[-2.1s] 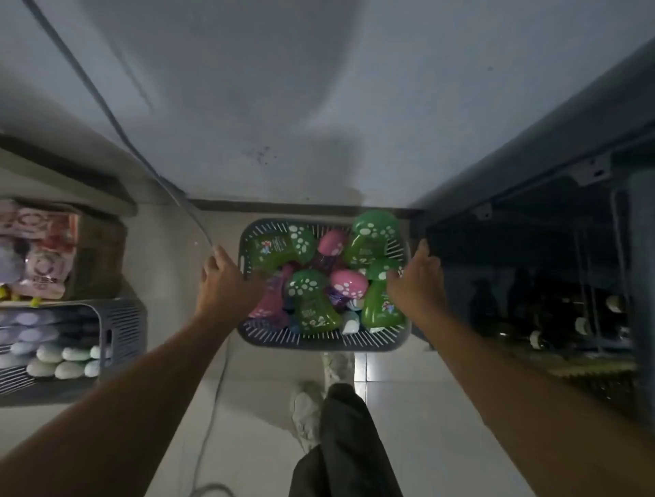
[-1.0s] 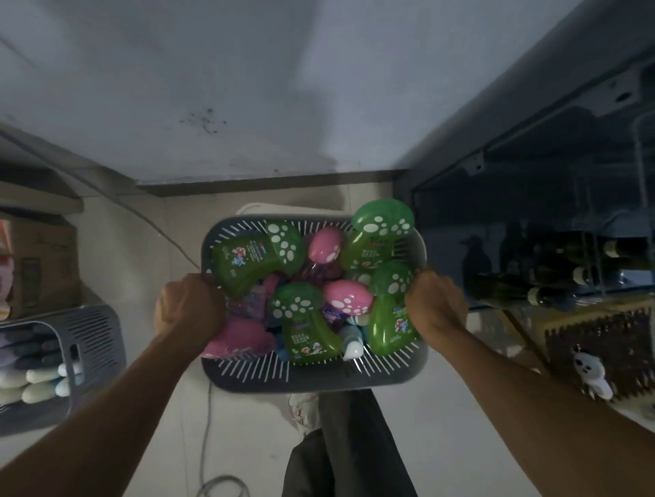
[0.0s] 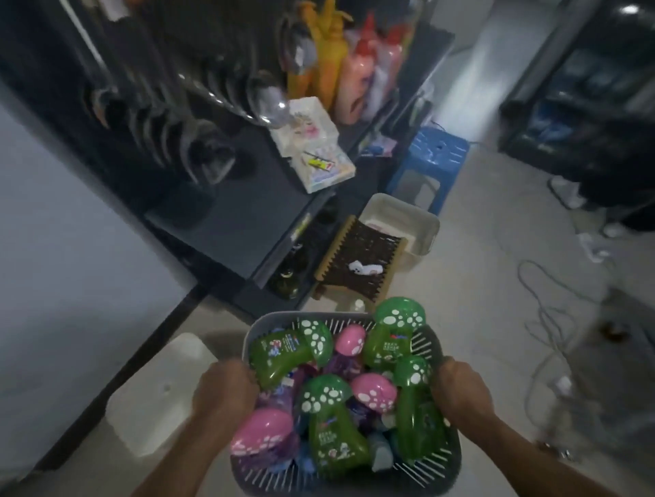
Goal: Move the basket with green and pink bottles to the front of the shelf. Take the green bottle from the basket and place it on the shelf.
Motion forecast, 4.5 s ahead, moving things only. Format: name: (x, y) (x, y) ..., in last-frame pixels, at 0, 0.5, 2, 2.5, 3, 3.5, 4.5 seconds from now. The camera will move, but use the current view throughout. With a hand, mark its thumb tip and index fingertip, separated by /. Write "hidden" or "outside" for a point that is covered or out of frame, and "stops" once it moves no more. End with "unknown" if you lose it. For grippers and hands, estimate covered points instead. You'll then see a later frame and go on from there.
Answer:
gray plastic basket: (346, 408) (490, 331) (498, 108) (469, 101) stops
green mushroom-shaped bottle: (290, 350) (290, 350) (290, 350) (290, 350) (290, 350) (449, 98) (492, 23)
green mushroom-shaped bottle: (393, 331) (393, 331) (393, 331) (393, 331) (393, 331) (450, 84) (481, 18)
left hand: (249, 374)/(246, 389) (398, 283)/(385, 285) (449, 121)/(448, 132) (436, 124)/(430, 137) (448, 95)/(442, 84) (439, 89)/(432, 89) (491, 24)/(469, 16)
right hand: (434, 362)/(438, 374) (580, 339)/(578, 346) (514, 89)/(515, 95) (474, 81)/(475, 84) (460, 63)/(449, 50) (453, 76)/(437, 72) (487, 12)/outside

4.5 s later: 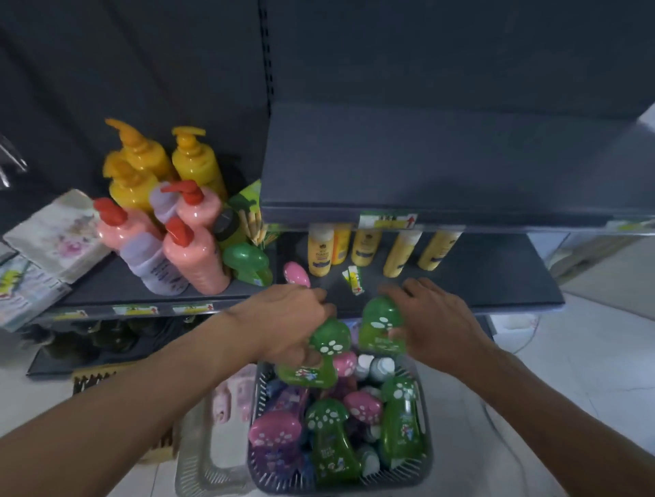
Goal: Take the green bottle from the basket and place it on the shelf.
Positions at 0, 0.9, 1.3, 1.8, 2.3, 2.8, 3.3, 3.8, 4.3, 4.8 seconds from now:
green mushroom-shaped bottle: (317, 357) (334, 141) (319, 148) (321, 139) (321, 132) (315, 123) (312, 105) stops
green mushroom-shaped bottle: (381, 327) (357, 26) (325, 57) (315, 49) stops
left hand: (324, 356)/(332, 305) (345, 78)/(339, 16) (328, 93)/(319, 51) (332, 84)/(318, 40) (331, 80)/(319, 33) (324, 87)/(298, 37) (317, 272)/(312, 257) (335, 425)/(332, 379) (333, 422)/(336, 375) (333, 414)/(326, 381)
right hand: (387, 329)/(379, 284) (352, 38)/outside (325, 66)/(323, 35) (313, 59)/(314, 32) (314, 52)/(311, 19) (352, 32)/(358, 10) (405, 264)/(407, 235) (395, 392)/(392, 360) (400, 413)/(394, 382) (392, 412)/(390, 388)

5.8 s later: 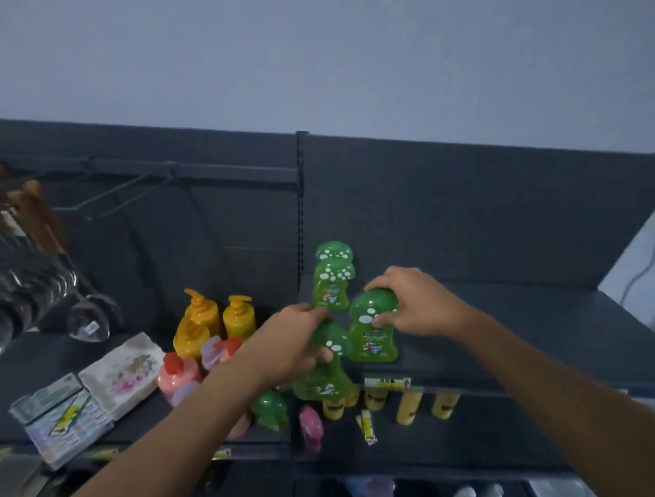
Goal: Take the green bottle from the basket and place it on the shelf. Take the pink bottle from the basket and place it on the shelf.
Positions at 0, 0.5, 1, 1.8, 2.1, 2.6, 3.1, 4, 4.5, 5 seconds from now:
green mushroom-shaped bottle: (324, 364) (345, 316) (347, 315) (341, 316) stops
green mushroom-shaped bottle: (372, 326) (342, 279) (340, 278) (336, 284) stops
pink mushroom-shaped bottle: outside outside outside outside outside outside outside (359, 466) (430, 353) (416, 301)
pink mushroom-shaped bottle: outside outside outside outside outside outside outside (415, 440) (443, 327) (409, 280)
left hand: (332, 349)/(335, 315) (346, 317)/(340, 290) (351, 317)/(350, 289) (339, 323)/(322, 281) (313, 378)/(302, 361) outside outside (366, 433)/(358, 384) (424, 340)/(419, 304) (411, 303)/(407, 282)
right hand: (369, 323)/(363, 287) (341, 294)/(335, 269) (345, 293)/(341, 271) (364, 289)/(364, 271) (365, 383)/(364, 360) outside outside (422, 437)/(413, 401) (440, 323)/(436, 300) (407, 280)/(403, 268)

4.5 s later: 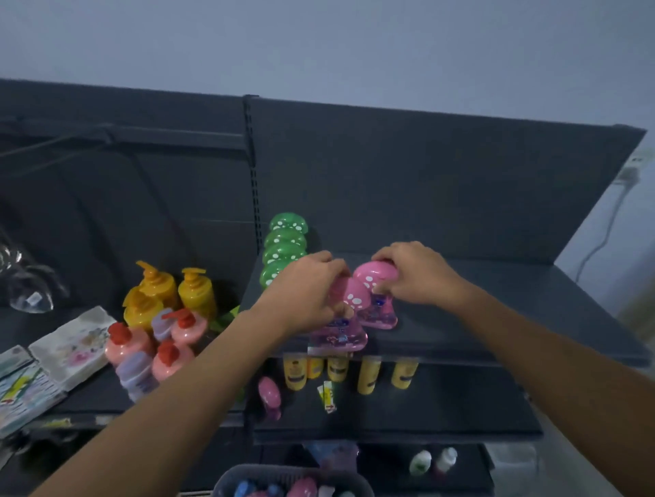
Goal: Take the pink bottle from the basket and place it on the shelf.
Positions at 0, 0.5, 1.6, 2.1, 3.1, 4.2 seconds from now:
pink mushroom-shaped bottle: (343, 315) (349, 275) (340, 257) (336, 255) (332, 249) (332, 249)
pink mushroom-shaped bottle: (376, 294) (359, 250) (333, 227) stops
pink mushroom-shaped bottle: (303, 488) (303, 488) (303, 488) (303, 488) (303, 488) outside
left hand: (350, 305)/(349, 270) (353, 272)/(351, 252) (344, 248)/(349, 223) (335, 234)/(329, 216) (256, 463)/(256, 445) outside
right hand: (371, 290)/(372, 268) (354, 251)/(353, 239) (340, 230)/(333, 217) (347, 220)/(347, 205) (305, 474)/(307, 449) outside

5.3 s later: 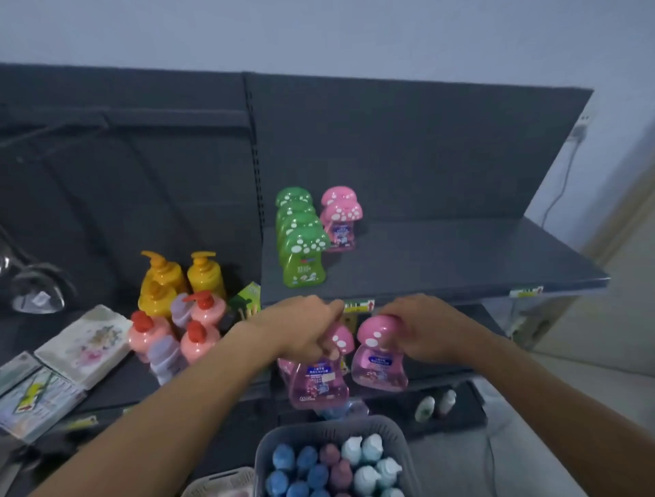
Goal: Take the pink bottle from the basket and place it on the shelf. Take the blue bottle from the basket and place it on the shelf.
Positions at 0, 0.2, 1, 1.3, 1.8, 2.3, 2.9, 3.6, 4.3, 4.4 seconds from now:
pink mushroom-shaped bottle: (380, 353) (404, 304) (365, 217) (361, 215) (354, 218) (352, 219) (353, 219) (347, 221) stops
pink mushroom-shaped bottle: (320, 369) (350, 325) (376, 250) (375, 249) (368, 249) (364, 252) (364, 255) (355, 254) stops
left hand: (332, 349)/(333, 316) (357, 314)/(355, 282) (371, 250)/(375, 220) (369, 250)/(382, 220) (367, 249)/(374, 220) (367, 255)/(370, 221) (366, 257)/(370, 220) (354, 259)/(344, 251) (289, 484)/(289, 473) outside/(285, 495)
right hand: (390, 341)/(383, 328) (395, 295)/(395, 275) (360, 224)/(358, 212) (360, 227)/(352, 210) (358, 229)/(359, 219) (358, 227)/(350, 208) (359, 225)/(350, 207) (377, 250)/(374, 234) (333, 475)/(330, 459) outside/(318, 486)

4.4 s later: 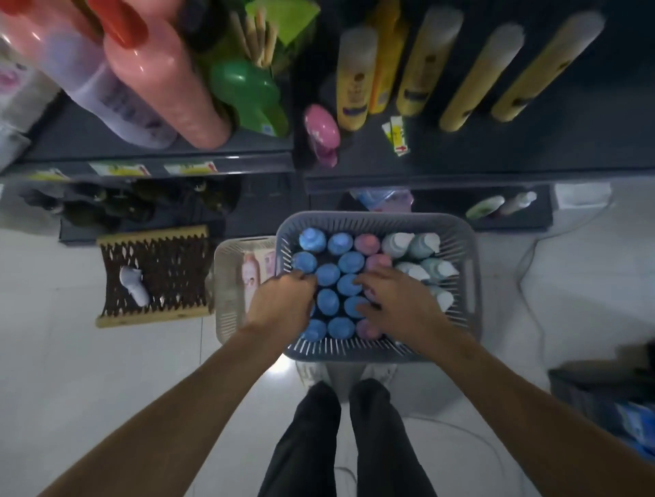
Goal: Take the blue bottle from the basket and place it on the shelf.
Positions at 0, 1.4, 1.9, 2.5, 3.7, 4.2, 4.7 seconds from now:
light blue bottle: hidden (354, 220) outside hidden outside outside outside
light blue bottle: (327, 301) (434, 250) hidden hidden outside outside outside
left hand: (307, 299)/(313, 288) (359, 192)/(373, 154) unknown
right hand: (356, 307)/(355, 285) (449, 217)/(439, 194) unknown

